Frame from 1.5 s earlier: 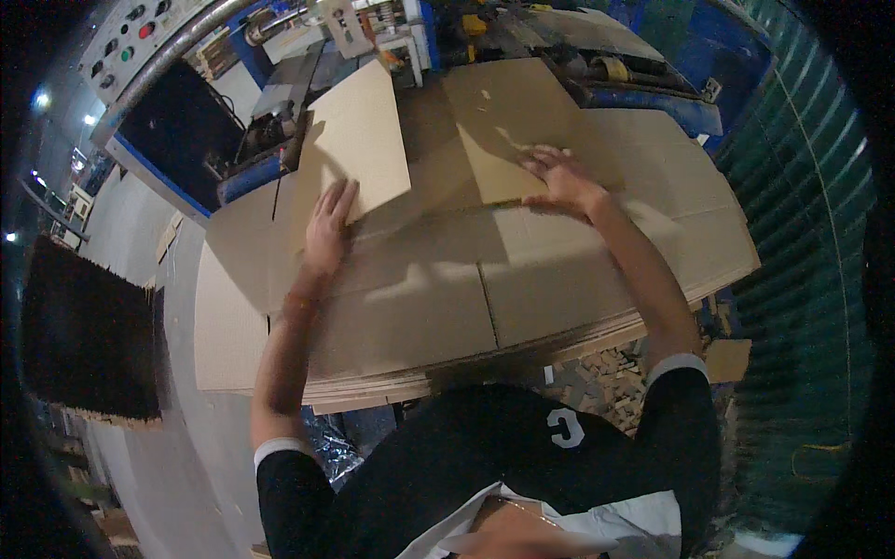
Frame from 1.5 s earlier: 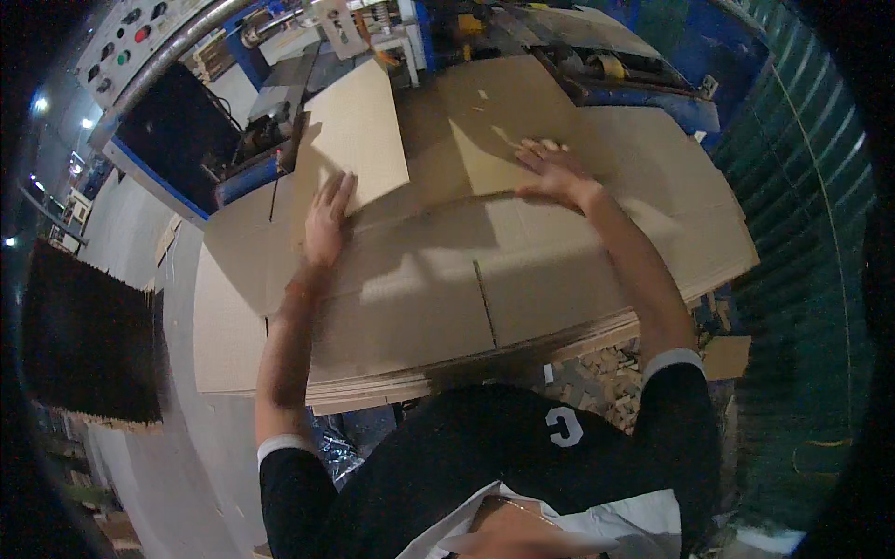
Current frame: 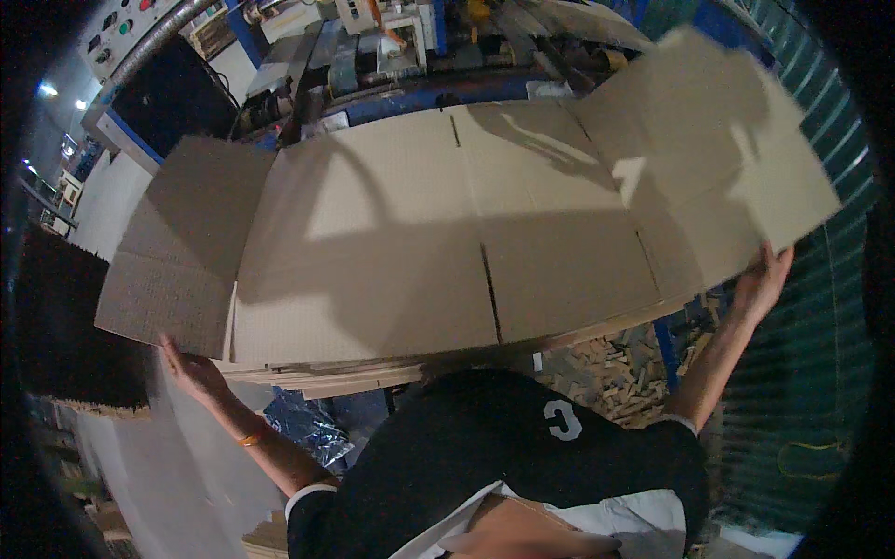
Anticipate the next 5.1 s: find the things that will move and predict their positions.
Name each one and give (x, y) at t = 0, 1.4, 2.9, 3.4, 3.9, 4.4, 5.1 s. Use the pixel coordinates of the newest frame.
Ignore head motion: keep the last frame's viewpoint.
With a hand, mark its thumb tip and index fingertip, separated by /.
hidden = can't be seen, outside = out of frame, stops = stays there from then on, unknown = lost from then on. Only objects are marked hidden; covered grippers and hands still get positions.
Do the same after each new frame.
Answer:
flat brown cardboard box blank: (461, 221) (486, 212) (448, 197) (439, 134) (408, 67) hidden hidden
flat brown cardboard box blank: hidden (676, 200) (676, 200) (676, 200) (676, 200) (451, 213) (453, 236)
left hand: (176, 339)/(168, 329) (374, 309)/(369, 286) (355, 309)/(368, 272) (352, 204)/(362, 167) (221, 313)/(189, 341) (219, 341)/(200, 348) (318, 347)/(328, 319)
right hand: (758, 247)/(772, 231) (615, 154)/(616, 145) (596, 299)/(597, 234) (567, 196)/(573, 148) (690, 242)/(705, 231) (742, 221)/(747, 219) (564, 349)/(544, 337)

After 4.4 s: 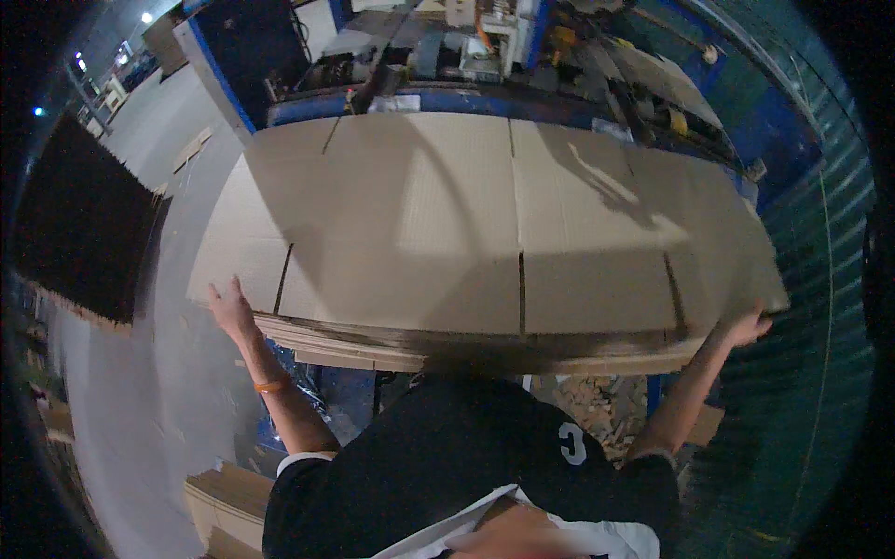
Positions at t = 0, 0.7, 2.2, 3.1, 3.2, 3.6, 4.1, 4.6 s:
flat brown cardboard box blank: (489, 221) (488, 242) hidden hidden hidden hidden hidden hidden
flat brown cardboard box blank: hidden (707, 258) (707, 258) (509, 235) (508, 229) (506, 163) (509, 79) hidden
left hand: (230, 277)/(208, 279) (337, 308)/(355, 283) (209, 262)/(186, 272) (353, 311)/(378, 291) (359, 304)/(382, 279) (374, 216)/(388, 177) (263, 205)/(229, 195) (196, 267)/(178, 274)
right hand: (757, 297)/(761, 297) (571, 372)/(556, 356) (715, 309)/(732, 319) (572, 369)/(565, 344) (571, 362)/(567, 335) (574, 266)/(579, 217) (680, 254)/(705, 248) (714, 303)/(737, 325)

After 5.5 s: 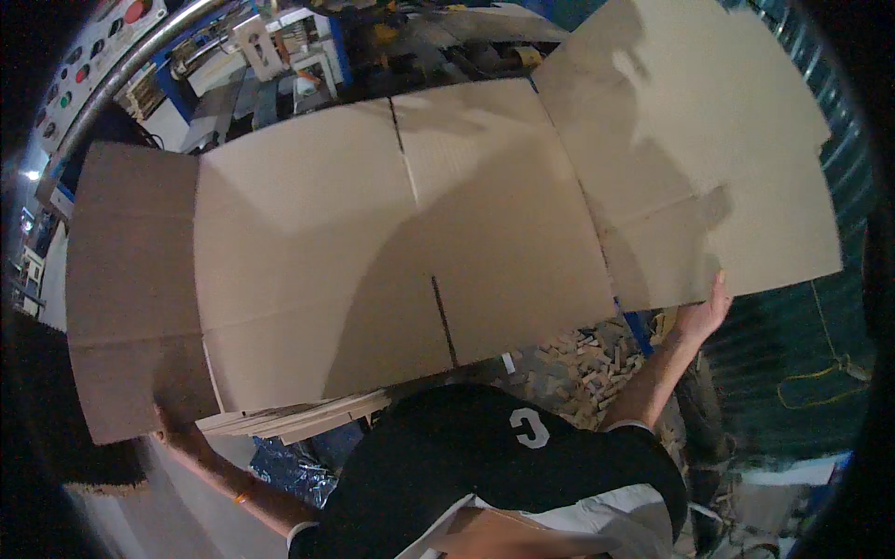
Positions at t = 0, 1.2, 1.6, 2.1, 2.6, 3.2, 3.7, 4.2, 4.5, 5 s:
flat brown cardboard box blank: (413, 231) (356, 151) (350, 98) hidden hidden hidden hidden hidden hidden hidden
flat brown cardboard box blank: hidden (407, 238) (407, 238) (397, 236) (376, 265) (370, 222) (361, 144) (342, 86) hidden hidden
left hand: (158, 410)/(158, 396) (291, 237)/(277, 192) (187, 348)/(165, 344) (159, 432)/(153, 433) (212, 405)/(204, 394) (297, 344)/(292, 307) (273, 218)/(258, 183) (185, 382)/(169, 395) (167, 384)/(151, 399) (164, 402)/(166, 392)
right hand: (713, 275)/(713, 258) (435, 197)/(427, 150) (602, 183)/(628, 175) (664, 195)/(679, 192) (594, 288)/(594, 262) (498, 287)/(481, 243) (446, 185)/(449, 149) (614, 227)/(643, 217) (622, 208)/(645, 199) (680, 206)/(694, 187)

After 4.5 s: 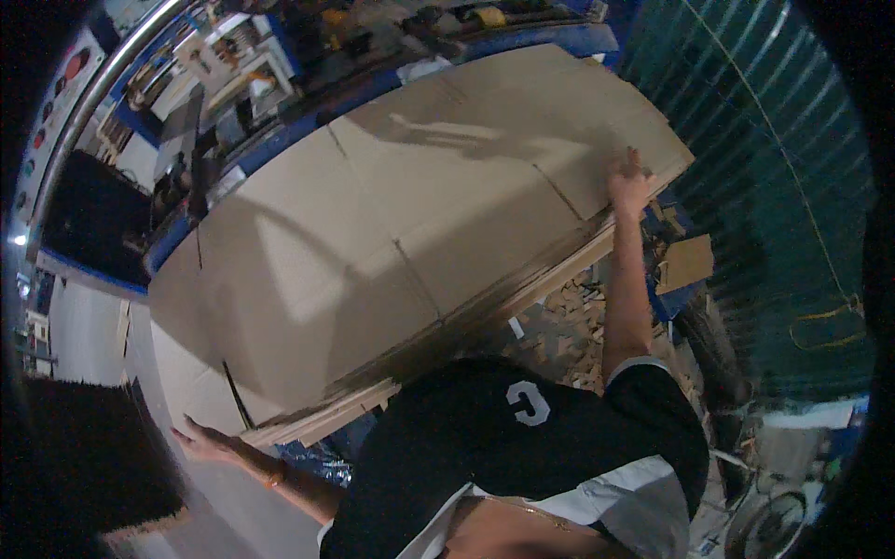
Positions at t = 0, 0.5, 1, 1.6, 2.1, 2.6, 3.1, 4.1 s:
flat brown cardboard box blank: (385, 224) (379, 238) (359, 244) (327, 183) (310, 155) (260, 93) hidden hidden
flat brown cardboard box blank: hidden hidden (314, 298) (314, 298) (314, 298) (314, 298) (251, 329) (318, 282)
left hand: (181, 413)/(170, 430) (183, 430)/(182, 420) (295, 382)/(298, 351) (255, 300)/(234, 258) (265, 240)/(240, 209) (195, 402)/(183, 432) (153, 430)/(144, 444) (309, 403)/(305, 356)
right hand: (610, 160)/(633, 148) (671, 154)/(684, 133) (526, 299)/(500, 285) (456, 241)/(423, 204) (447, 164)/(431, 130) (604, 162)/(621, 144) (634, 146)/(642, 144) (533, 306)/(517, 300)

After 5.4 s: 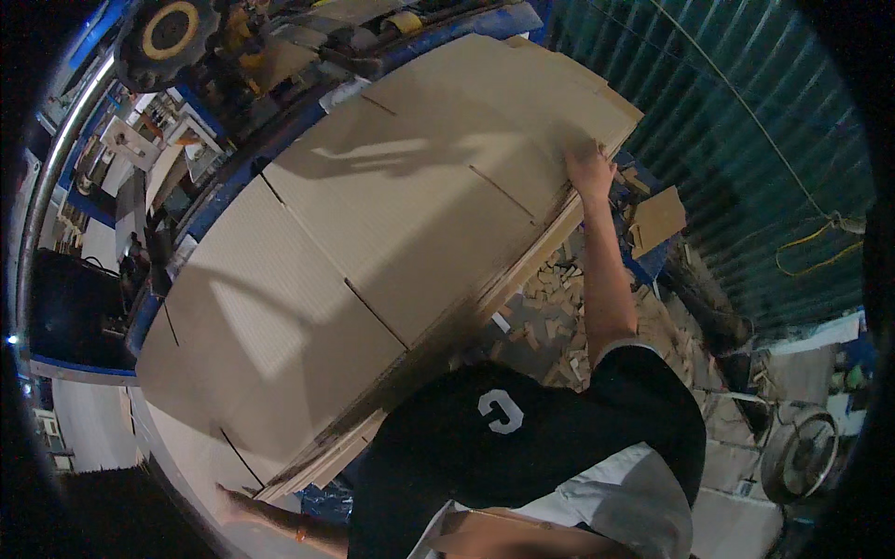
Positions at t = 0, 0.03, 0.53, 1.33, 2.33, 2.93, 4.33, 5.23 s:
flat brown cardboard box blank: (343, 252) (343, 252) (321, 251) (309, 256) (210, 151) hidden hidden hidden
flat brown cardboard box blank: hidden hidden hidden (518, 126) (302, 289) (266, 346) (196, 204) hidden
flat brown cardboard box blank: hidden hidden hidden hidden hidden hidden (296, 296) (254, 315)
left hand: (206, 484)/(213, 506) (209, 487)/(217, 510) (201, 502)/(195, 494) (284, 413)/(273, 377) (225, 479)/(224, 491) (220, 486)/(207, 480) (218, 326)/(164, 322) (134, 478)/(123, 503)
right hand: (568, 149)/(598, 133) (569, 151)/(597, 136) (599, 89)/(604, 73) (446, 282)/(414, 270) (581, 149)/(590, 128) (610, 137)/(618, 108) (410, 161)/(391, 127) (607, 100)/(613, 95)

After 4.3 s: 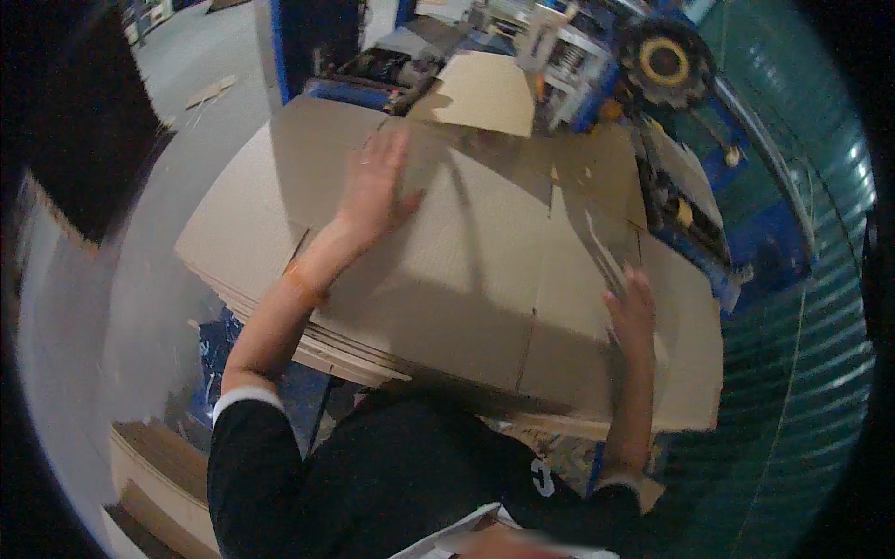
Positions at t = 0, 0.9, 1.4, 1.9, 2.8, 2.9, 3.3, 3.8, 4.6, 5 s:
flat brown cardboard box blank: (489, 266) (467, 237) (511, 278) (532, 253) (522, 102) (522, 102) hidden hidden hidden hidden
flat brown cardboard box blank: hidden (691, 347) (691, 347) (691, 347) (691, 347) (691, 347) (459, 261) (481, 258) (508, 257) (526, 194)
left hand: (413, 192)/(401, 132) (208, 131)/(158, 117) (285, 289)/(288, 258) (361, 294)/(398, 271) (247, 208)/(193, 218) (246, 237)/(200, 243) (191, 247)/(167, 250) (182, 220)/(179, 207) (363, 303)/(405, 282) (405, 198)/(439, 173)
right hand: (611, 296)/(629, 267) (707, 397)/(712, 397) (651, 431)/(666, 422) (555, 396)/(566, 360) (665, 379)/(680, 382) (671, 393)/(682, 402) (694, 384)/(699, 386) (732, 395)/(738, 386) (579, 404)/(580, 372) (591, 296)/(607, 263)

